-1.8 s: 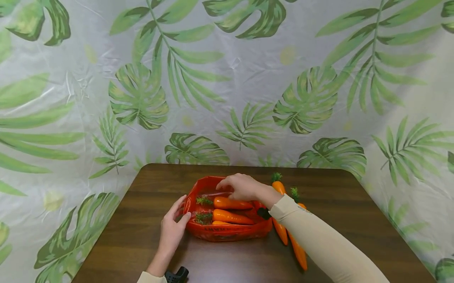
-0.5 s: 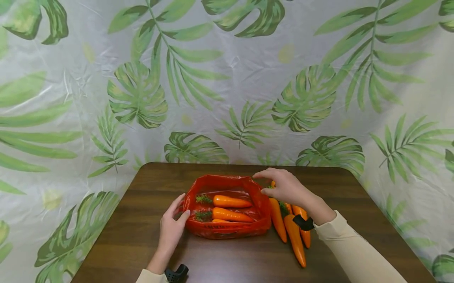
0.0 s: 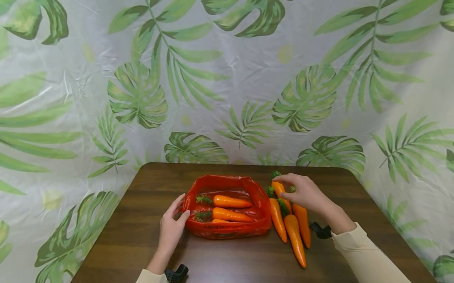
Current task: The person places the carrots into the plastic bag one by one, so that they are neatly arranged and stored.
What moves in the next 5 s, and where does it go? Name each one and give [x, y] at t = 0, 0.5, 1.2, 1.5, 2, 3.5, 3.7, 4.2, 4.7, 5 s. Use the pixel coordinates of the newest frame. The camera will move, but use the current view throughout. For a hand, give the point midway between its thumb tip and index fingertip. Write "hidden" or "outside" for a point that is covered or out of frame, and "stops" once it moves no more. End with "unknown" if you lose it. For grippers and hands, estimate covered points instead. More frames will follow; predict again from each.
orange carrot: [302, 220] [302, 220] [302, 220] [302, 220] [298, 222] [302, 218] [303, 217] [304, 214] [304, 211] [303, 206]
right hand: [278, 188] [294, 195] [300, 203] [300, 206] [298, 207] [300, 209] [301, 207] [302, 204] [299, 200] [297, 196]

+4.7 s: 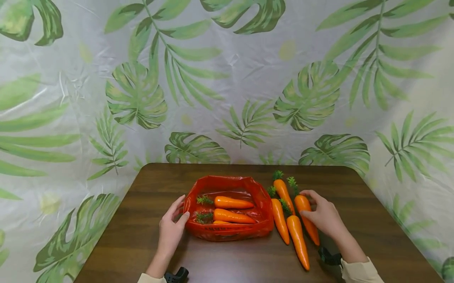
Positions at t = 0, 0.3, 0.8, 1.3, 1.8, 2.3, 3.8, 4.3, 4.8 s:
orange carrot: [307, 217] [305, 213] [301, 207] [292, 200] [279, 191] [269, 188] [239, 182] [233, 188] [228, 191]
right hand: [302, 201] [299, 197] [294, 191] [285, 184] [271, 179] [261, 177] [234, 180] [228, 187] [225, 190]

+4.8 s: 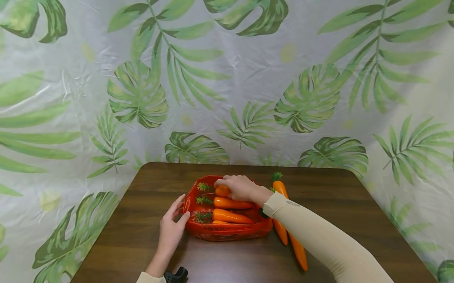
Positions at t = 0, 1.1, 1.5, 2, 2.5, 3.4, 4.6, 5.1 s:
right hand: [224, 190] [223, 190] [227, 185] [238, 181] [253, 185] [283, 196] [292, 224] [289, 224]

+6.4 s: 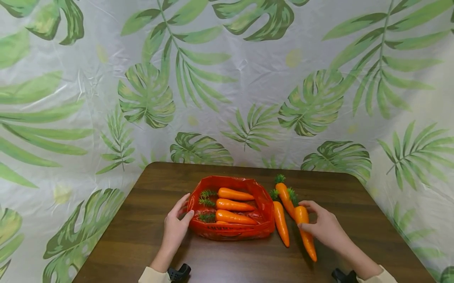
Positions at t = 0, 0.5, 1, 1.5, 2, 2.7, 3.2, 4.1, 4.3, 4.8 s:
orange carrot: [306, 231] [300, 220] [291, 211] [278, 201] [263, 195] [248, 199] [241, 207] [237, 216] stops
right hand: [300, 213] [295, 203] [286, 196] [274, 186] [260, 182] [244, 190] [235, 203] [232, 214] stops

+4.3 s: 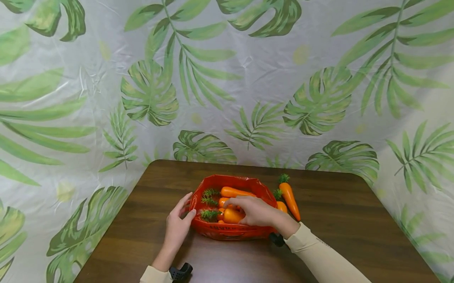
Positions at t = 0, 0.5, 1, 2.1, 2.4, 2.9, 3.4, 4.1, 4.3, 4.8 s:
orange carrot: [282, 208] [282, 208] [282, 208] [282, 208] [282, 208] [291, 222] [291, 220] [292, 220] [293, 218] [295, 215]
right hand: [234, 214] [235, 214] [243, 201] [278, 197] [281, 200] [282, 204] [280, 207] [280, 209] [280, 206] [281, 202]

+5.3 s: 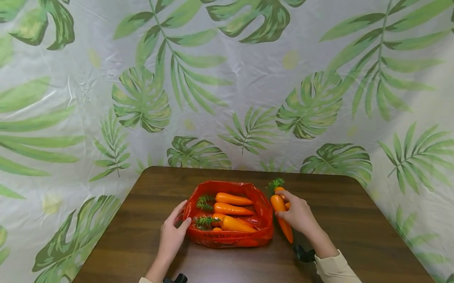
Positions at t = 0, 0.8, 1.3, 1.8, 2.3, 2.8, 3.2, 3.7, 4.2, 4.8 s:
orange carrot: [282, 217] [283, 213] [281, 208] [274, 202] [265, 196] [251, 196] [245, 197] [242, 201] [240, 207] [238, 211]
right hand: [278, 201] [279, 197] [276, 193] [270, 188] [259, 183] [244, 185] [239, 190] [236, 195] [233, 201] [233, 206]

